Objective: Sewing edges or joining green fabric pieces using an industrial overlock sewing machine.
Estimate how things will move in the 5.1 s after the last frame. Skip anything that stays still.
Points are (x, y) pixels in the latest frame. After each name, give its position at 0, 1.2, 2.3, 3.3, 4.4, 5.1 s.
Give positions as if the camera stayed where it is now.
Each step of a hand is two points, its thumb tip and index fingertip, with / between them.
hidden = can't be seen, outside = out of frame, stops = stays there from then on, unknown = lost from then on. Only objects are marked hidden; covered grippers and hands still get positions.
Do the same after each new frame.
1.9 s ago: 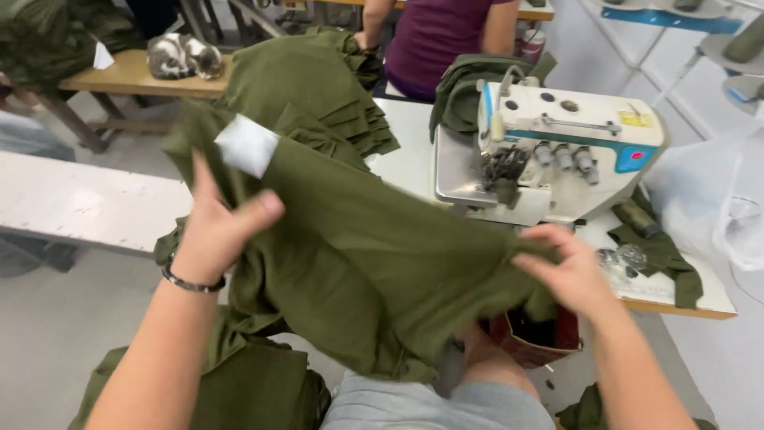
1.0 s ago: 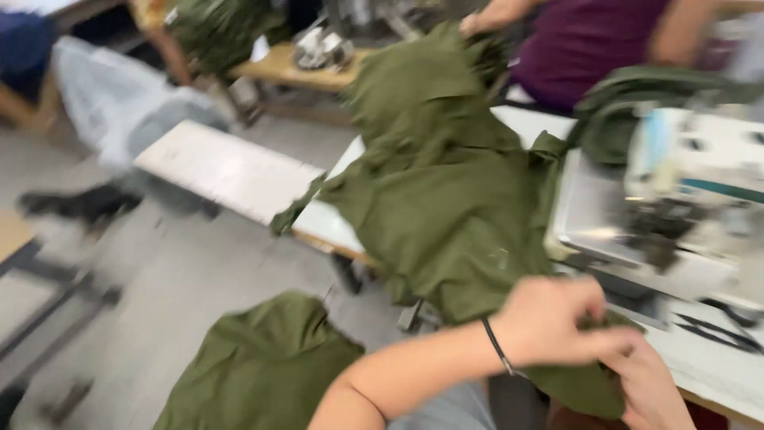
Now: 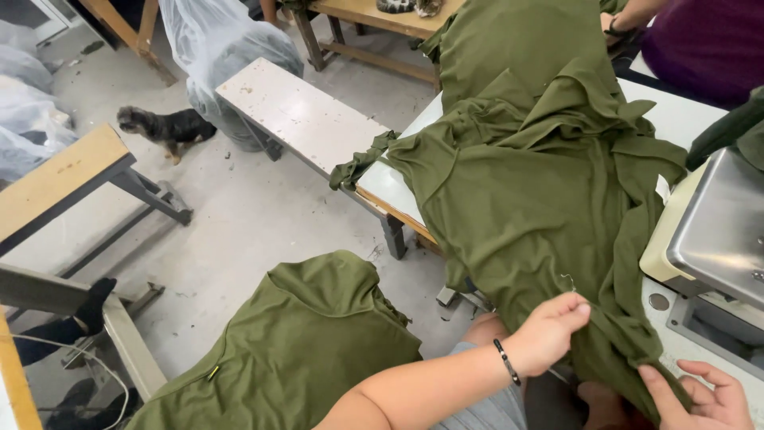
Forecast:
olive green shirt: (537, 233) (529, 179) (554, 200) (570, 206) (571, 201) (533, 201)
left hand: (594, 314)/(585, 325) (676, 233)/(680, 220) (760, 261)/outside (733, 282)/(741, 285) (729, 276)/(738, 277) (726, 281)/(745, 276)
right hand: (647, 368)/(680, 366) (715, 303)/(726, 308) (733, 317)/(753, 283) outside outside outside

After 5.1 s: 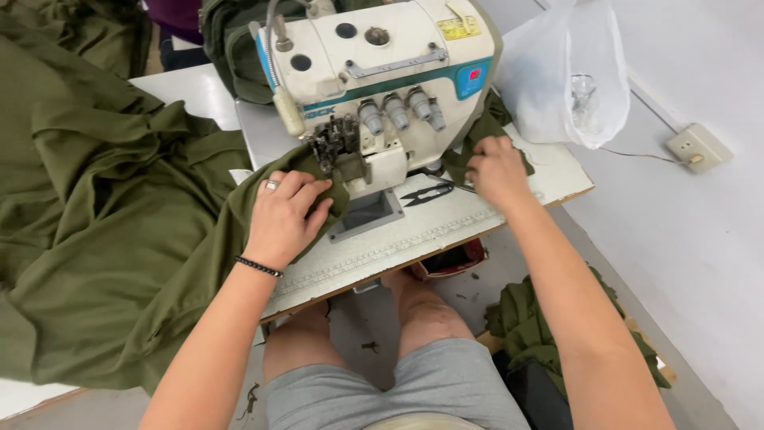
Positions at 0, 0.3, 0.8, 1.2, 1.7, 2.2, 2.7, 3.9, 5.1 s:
olive green shirt: (149, 269) (147, 270) (150, 267) (150, 267) (150, 267) (150, 267) (150, 267) (150, 267) (135, 253)
narrow green fabric band: (457, 165) (437, 148) (352, 259) (360, 260) (350, 257) (345, 264) (340, 270) (360, 274) (332, 223)
left hand: (324, 197)/(327, 186) (348, 200)/(335, 171) (340, 269)/(349, 257) (337, 255)/(353, 234) (320, 256)/(345, 232) (331, 243)/(339, 250) (330, 273)/(340, 250) (341, 284)/(343, 286) (334, 224)/(331, 213)
right hand: (470, 175)/(471, 167) (437, 157)/(434, 136) (354, 268)/(352, 249) (370, 262)/(367, 233) (363, 245)/(351, 222) (351, 266)/(359, 222) (354, 272)/(352, 240) (382, 263)/(377, 264) (350, 223)/(361, 217)

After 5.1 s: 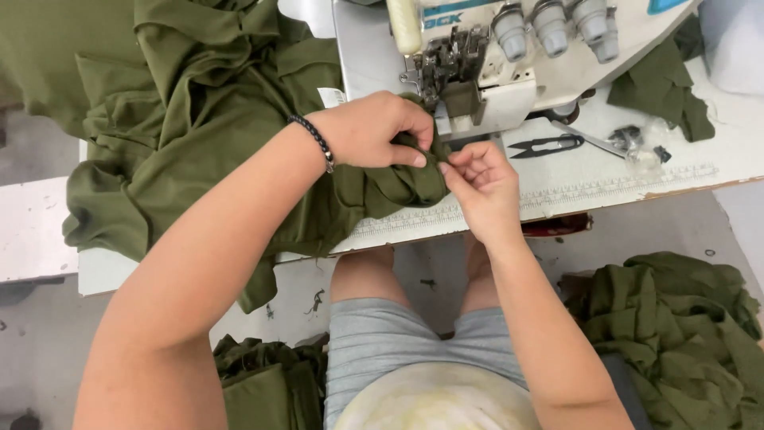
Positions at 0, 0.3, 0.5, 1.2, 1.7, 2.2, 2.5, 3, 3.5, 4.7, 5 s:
olive green shirt: (221, 167) (222, 171) (226, 175) (231, 174) (230, 173) (228, 166) (222, 163) (190, 199) (195, 198) (236, 158) (211, 174)
narrow green fabric band: (424, 167) (430, 189) (428, 204) (428, 222) (432, 220) (431, 224) (435, 223) (414, 242) (408, 245) (411, 120) (409, 118)
left hand: (423, 167)/(422, 152) (431, 181)/(428, 174) (428, 191)/(422, 192) (419, 214)/(422, 214) (425, 203)/(424, 206) (441, 215)/(426, 208) (429, 217)/(419, 207) (406, 232)/(382, 235) (389, 235)/(376, 235) (391, 61)/(378, 36) (393, 55)/(376, 15)
right hand: (441, 166)/(456, 161) (443, 175)/(457, 155) (444, 193)/(468, 168) (447, 217)/(466, 197) (429, 226)/(462, 202) (455, 220)/(457, 228) (466, 222)/(449, 230) (447, 232)/(424, 235) (446, 243)/(426, 247) (439, 109)/(444, 121) (432, 112)/(440, 126)

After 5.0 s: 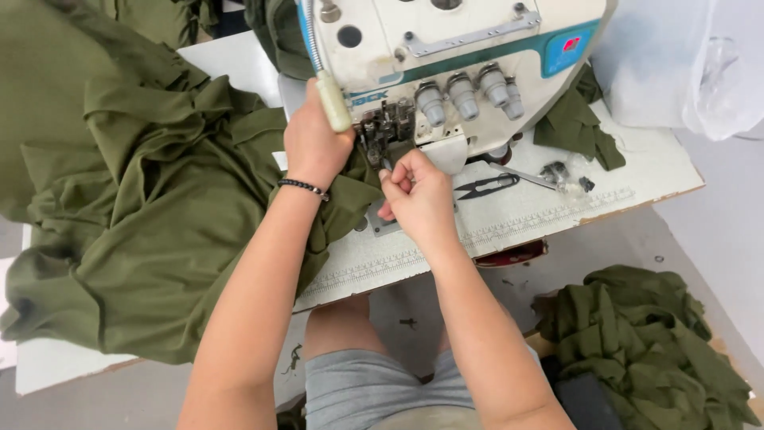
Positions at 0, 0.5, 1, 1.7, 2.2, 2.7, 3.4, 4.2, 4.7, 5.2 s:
olive green shirt: (167, 257) (149, 268) (147, 271) (169, 269) (178, 265) (180, 262) (184, 260) (170, 275) (172, 281) (160, 259)
narrow green fabric band: (364, 179) (362, 174) (330, 152) (366, 188) (365, 181) (364, 189) (366, 194) (346, 183) (334, 168) (386, 215)
left hand: (344, 124)/(324, 90) (343, 121)/(329, 109) (325, 178)/(316, 149) (356, 177)/(341, 159) (350, 169)/(339, 158) (354, 147)/(337, 137) (362, 165)/(349, 156) (315, 159)/(312, 139) (263, 152)/(295, 124) (350, 189)/(338, 154)
right hand: (384, 174)/(393, 186) (381, 172)/(389, 185) (347, 185)/(348, 169) (370, 234)/(380, 220) (366, 230)/(379, 221) (365, 234)/(378, 233) (371, 235)/(376, 238) (365, 199)/(374, 203) (348, 197)/(362, 143) (392, 271)/(401, 249)

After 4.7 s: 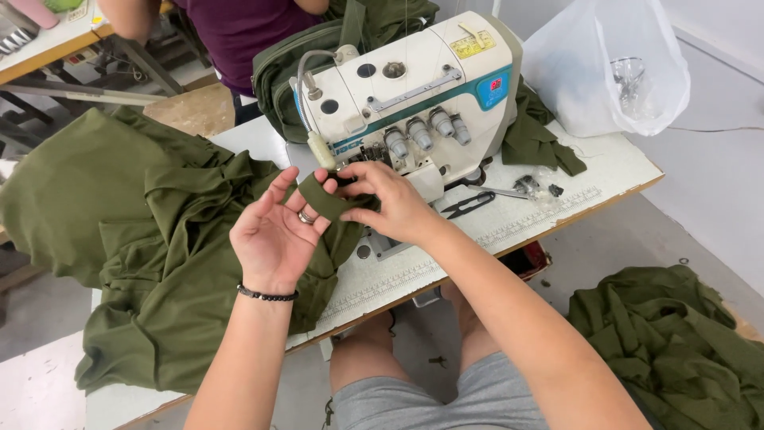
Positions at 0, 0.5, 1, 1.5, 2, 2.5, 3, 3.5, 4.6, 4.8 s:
olive green shirt: (209, 293) (199, 285) (191, 292) (178, 295) (170, 289) (193, 292) (225, 253) (220, 264) (234, 258) (228, 258)
narrow green fabric band: (322, 198) (369, 230) (335, 207) (350, 211) (346, 227) (368, 231) (367, 235) (368, 226) (373, 230) (367, 222)
left hand: (269, 193)/(291, 170) (344, 219)/(332, 193) (341, 241)/(331, 240) (342, 230)/(342, 224) (343, 238)/(342, 221) (362, 228)/(359, 216) (169, 260)/(189, 220) (350, 276)/(377, 254) (365, 249)/(362, 247) (366, 251)/(364, 252)
right hand: (336, 218)/(340, 176) (380, 276)/(384, 256) (345, 202)/(334, 187) (368, 247)/(361, 204) (354, 251)/(345, 202) (366, 251)/(364, 206) (375, 285)/(382, 270) (360, 284)/(361, 271) (372, 281)/(388, 252) (371, 272)/(383, 243)

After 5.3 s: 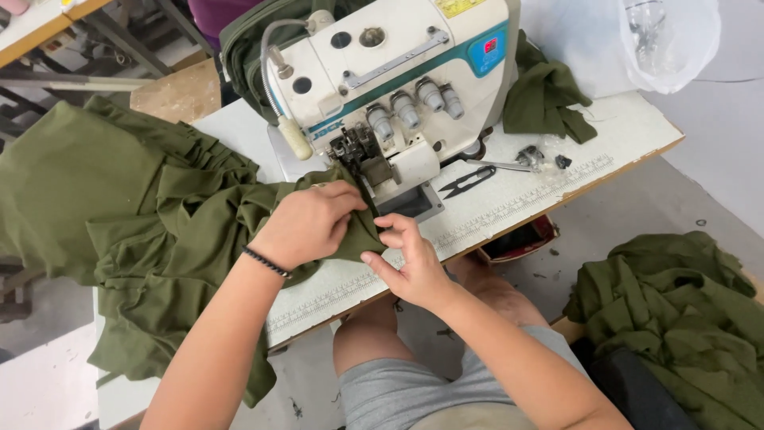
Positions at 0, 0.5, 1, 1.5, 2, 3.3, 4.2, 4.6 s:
olive green shirt: (203, 269) (203, 262) (190, 264) (188, 268) (191, 267) (193, 260) (182, 269) (204, 272)
left hand: (345, 216)/(353, 213) (344, 222)/(343, 219) (340, 213)/(345, 203) (340, 197)/(340, 193) (349, 218)/(352, 215) (353, 245)/(339, 251) (341, 209)/(343, 209) (371, 276)/(363, 277)
right hand: (369, 258)/(379, 228) (369, 256)/(377, 227) (360, 255)/(373, 255) (372, 252)/(390, 263) (368, 261)/(387, 258) (384, 251)/(391, 241) (383, 259)/(391, 236) (388, 237)/(383, 220)

